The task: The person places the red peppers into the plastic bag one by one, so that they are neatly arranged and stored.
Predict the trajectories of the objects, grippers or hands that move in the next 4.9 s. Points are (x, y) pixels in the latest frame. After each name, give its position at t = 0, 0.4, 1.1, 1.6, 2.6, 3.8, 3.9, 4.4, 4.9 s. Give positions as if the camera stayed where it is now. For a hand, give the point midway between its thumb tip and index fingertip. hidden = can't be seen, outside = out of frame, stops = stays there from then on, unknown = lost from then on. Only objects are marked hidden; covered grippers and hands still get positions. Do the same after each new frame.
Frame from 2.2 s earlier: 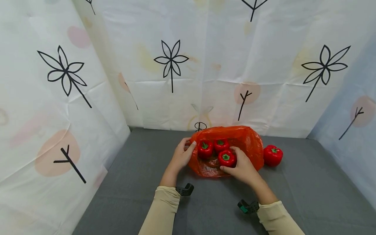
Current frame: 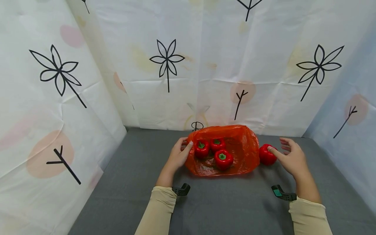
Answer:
red bell pepper: (268, 154) (268, 154) (268, 154) (269, 154) (269, 153) (269, 151) (270, 150) (271, 147) (272, 143)
right hand: (275, 143) (274, 146) (272, 149) (270, 151) (268, 153) (269, 151) (269, 150) (270, 146) (271, 142)

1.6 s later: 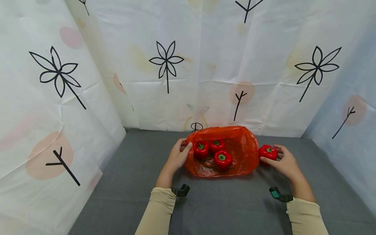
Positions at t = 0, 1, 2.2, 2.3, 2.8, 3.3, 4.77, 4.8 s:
red bell pepper: (268, 154) (268, 154) (269, 151) (269, 151) (270, 148) (271, 144) (240, 147) (239, 147)
right hand: (269, 152) (268, 154) (269, 151) (269, 151) (269, 147) (270, 143) (239, 146) (238, 146)

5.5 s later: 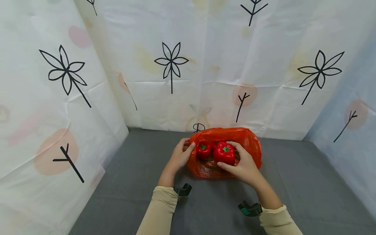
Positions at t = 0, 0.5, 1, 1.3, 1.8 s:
red bell pepper: (224, 153) (215, 157) (211, 160) (210, 162) (209, 163)
right hand: (222, 154) (212, 159) (209, 161) stops

